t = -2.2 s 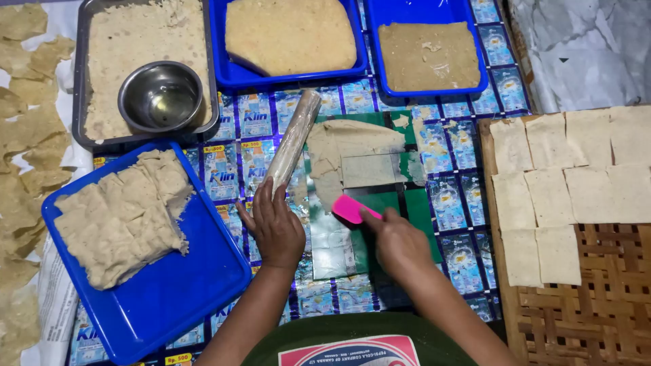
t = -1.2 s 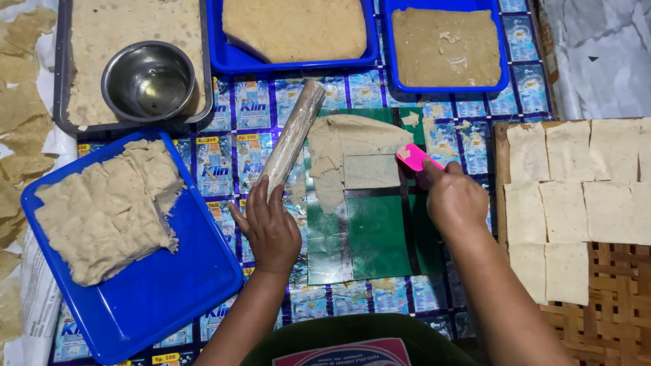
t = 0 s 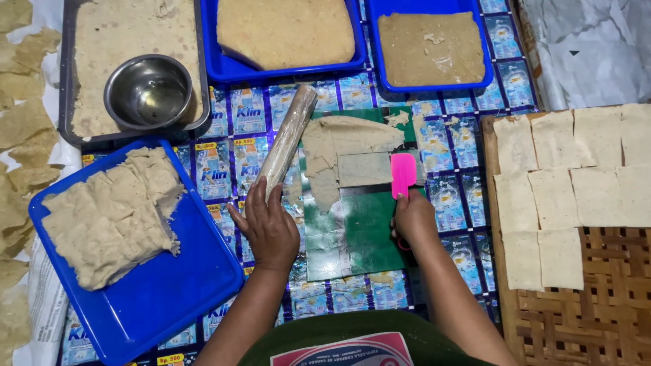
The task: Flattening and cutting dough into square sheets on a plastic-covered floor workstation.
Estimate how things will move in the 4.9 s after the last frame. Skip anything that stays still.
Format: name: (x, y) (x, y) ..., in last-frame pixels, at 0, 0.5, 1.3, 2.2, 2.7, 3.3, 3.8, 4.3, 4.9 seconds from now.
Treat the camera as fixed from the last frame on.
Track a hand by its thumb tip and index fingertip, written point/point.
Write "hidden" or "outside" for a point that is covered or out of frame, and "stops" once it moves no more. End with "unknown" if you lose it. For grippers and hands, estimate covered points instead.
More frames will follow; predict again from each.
pink plastic spatula: (402, 180) (397, 180) (356, 177) (389, 183) stops
square dough sheet: (365, 169) (363, 169) (341, 180) (356, 201) (506, 240) (593, 242) (599, 254) (585, 255) (585, 255)
left hand: (277, 207)/(280, 185) (278, 207)/(279, 184) (315, 161)/(344, 162) (331, 162)/(352, 181) (519, 202)/(509, 213) outside/(617, 213) outside/(636, 223) (617, 223)/(600, 213) (356, 212)/(349, 194)
right hand: (391, 200)/(393, 208) (387, 197)/(388, 210) (372, 208)/(373, 200) (410, 187)/(362, 188) (584, 262)/(560, 261) outside/(641, 275) outside/(643, 277) outside/(646, 282) (465, 252)/(462, 242)

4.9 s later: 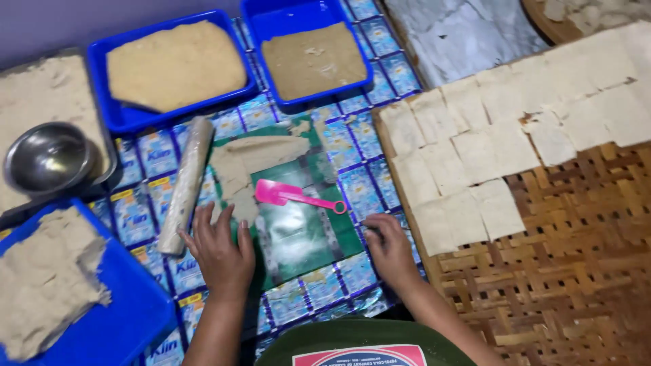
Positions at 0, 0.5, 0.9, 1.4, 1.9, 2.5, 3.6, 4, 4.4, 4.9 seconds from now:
pink plastic spatula: (293, 195) (277, 193) (278, 198) (245, 221) (260, 189) (253, 164) (254, 241) stops
plastic-wrapped rolling pin: (186, 186) (186, 186) (190, 181) (185, 179) (186, 179) (183, 179) (245, 178) (259, 164) (257, 169) (266, 178)
irregular flattened piece of dough: (254, 157) (254, 157) (254, 157) (254, 157) (250, 160) (242, 152) (220, 150) (252, 168) (240, 149) (246, 154)
left hand: (244, 221)/(232, 206) (189, 239)/(159, 220) (178, 237)/(158, 217) (169, 233)/(153, 214) (168, 234)/(154, 214) (167, 234)/(152, 214) (206, 208)/(194, 186) (213, 148)/(205, 157) (202, 154)/(202, 161) (213, 151)/(199, 138)
right hand: (365, 233)/(361, 224) (302, 225)/(301, 199) (297, 217)/(285, 199) (261, 224)/(250, 218) (270, 199)/(253, 191) (278, 176)/(260, 164) (251, 157)/(248, 130) (267, 135)/(282, 135) (270, 133)/(283, 139) (278, 134)/(289, 134)

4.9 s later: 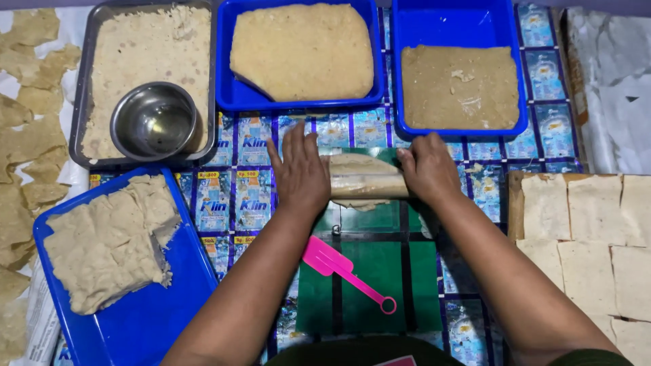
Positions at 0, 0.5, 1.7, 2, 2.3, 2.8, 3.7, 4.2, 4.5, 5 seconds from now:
plastic-wrapped rolling pin: (364, 186) (372, 198) (380, 183) (362, 188) (358, 196) (358, 210) (356, 229) (365, 279) (385, 272) (415, 235)
irregular flattened piece of dough: (361, 172) (370, 180) (370, 200) (360, 186) (355, 177) (354, 187) (352, 204) (376, 228) (391, 215) (356, 187)
left hand: (326, 157)/(316, 137) (338, 176)/(331, 149) (354, 145)/(350, 115) (326, 169)/(320, 131) (327, 187)/(323, 151) (320, 169)/(309, 138) (318, 203)/(310, 174) (335, 272)/(347, 245) (388, 258)/(396, 230) (438, 198)/(434, 165)
right hand: (401, 154)/(413, 155) (392, 216)/(397, 174) (410, 202)/(410, 172) (388, 158)/(391, 138) (390, 180)/(384, 146) (385, 170)/(383, 138) (382, 204)/(388, 170) (387, 310)/(388, 277) (396, 306)/(402, 272) (411, 279)/(436, 239)

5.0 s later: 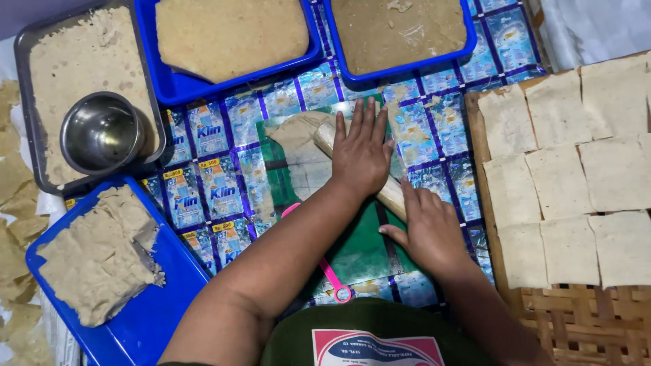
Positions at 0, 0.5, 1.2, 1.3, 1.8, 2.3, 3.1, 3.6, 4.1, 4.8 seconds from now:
pink plastic spatula: (321, 262) (321, 262) (321, 262) (321, 262) (321, 262) (319, 229) (388, 210) (383, 180) (373, 136) (402, 136)
plastic-wrapped rolling pin: (378, 183) (323, 199) (307, 153) (308, 157) (318, 203) (239, 187) (231, 184) (230, 179) stops
irregular flattened piece of dough: (310, 147) (320, 152) (316, 170) (317, 172) (316, 164) (320, 159) stops
left hand: (392, 140)/(384, 109) (295, 203)/(284, 178) (265, 112)/(243, 87) (267, 119)/(247, 94) (298, 216)/(286, 190) (253, 226)/(220, 211) (243, 225)/(224, 213) stops
right hand: (383, 227)/(401, 183) (355, 200)/(337, 180) (313, 105)/(315, 69) (315, 117)/(315, 79) (330, 211)/(327, 183) (327, 259)/(323, 245) (379, 238)/(390, 228) (374, 202)/(385, 193) (365, 152)/(377, 139) (408, 149)/(410, 146)

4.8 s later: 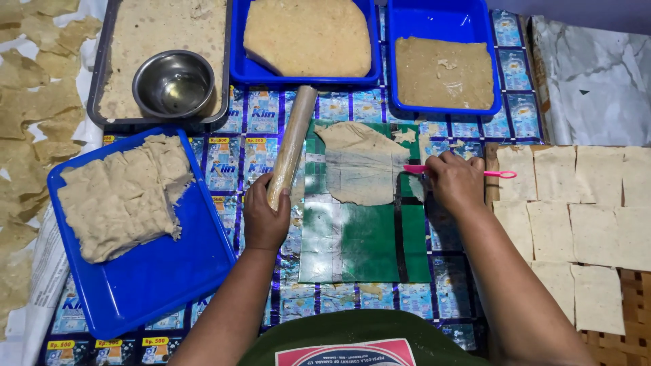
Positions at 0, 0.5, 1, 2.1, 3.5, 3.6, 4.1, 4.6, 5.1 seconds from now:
pink plastic spatula: (421, 169) (417, 164) (380, 161) (350, 217) (421, 201) (418, 202) (391, 202) (352, 204) (417, 221)
plastic-wrapped rolling pin: (291, 150) (291, 150) (289, 149) (289, 160) (286, 158) (286, 159) stops
left hand: (285, 193)/(273, 177) (284, 192)/(273, 176) (282, 190)/(271, 174) (285, 203)/(268, 186) (283, 203)/(272, 186) (284, 204)/(271, 188) (294, 234)/(280, 206) (294, 242)/(282, 212) (293, 241)/(280, 211)
right hand: (431, 176)/(433, 174) (430, 168)/(429, 168) (384, 161)/(385, 160) (343, 229)/(351, 230) (431, 213)/(427, 201) (428, 208)/(424, 204) (396, 201)/(397, 206) (351, 209)/(356, 206) (408, 231)/(407, 221)

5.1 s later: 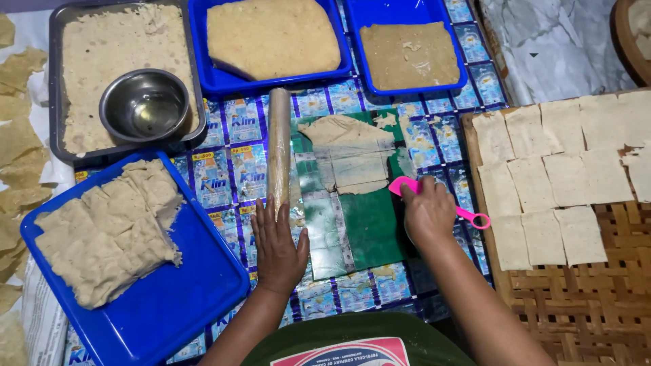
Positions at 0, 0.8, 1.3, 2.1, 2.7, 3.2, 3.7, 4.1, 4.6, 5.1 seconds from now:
pink plastic spatula: (409, 189) (392, 141) (395, 198) (370, 203) (343, 186) (353, 167) (395, 175) (392, 174) (382, 176) (384, 183)
left hand: (304, 229)/(287, 202) (302, 226)/(287, 200) (303, 228)/(288, 202) (303, 230)/(288, 203) (304, 228)/(290, 202) (301, 229)/(287, 203) (298, 230)/(284, 204) (312, 225)/(300, 200) (347, 166)/(351, 165) (347, 164)/(346, 171)
right hand: (405, 199)/(402, 190) (396, 134)/(406, 139) (388, 202)/(394, 206) (370, 206)/(368, 211) (345, 189)/(344, 190) (351, 181)/(355, 164) (394, 187)/(406, 167) (389, 188)/(403, 172) (382, 194)/(395, 172) (386, 200)/(389, 197)

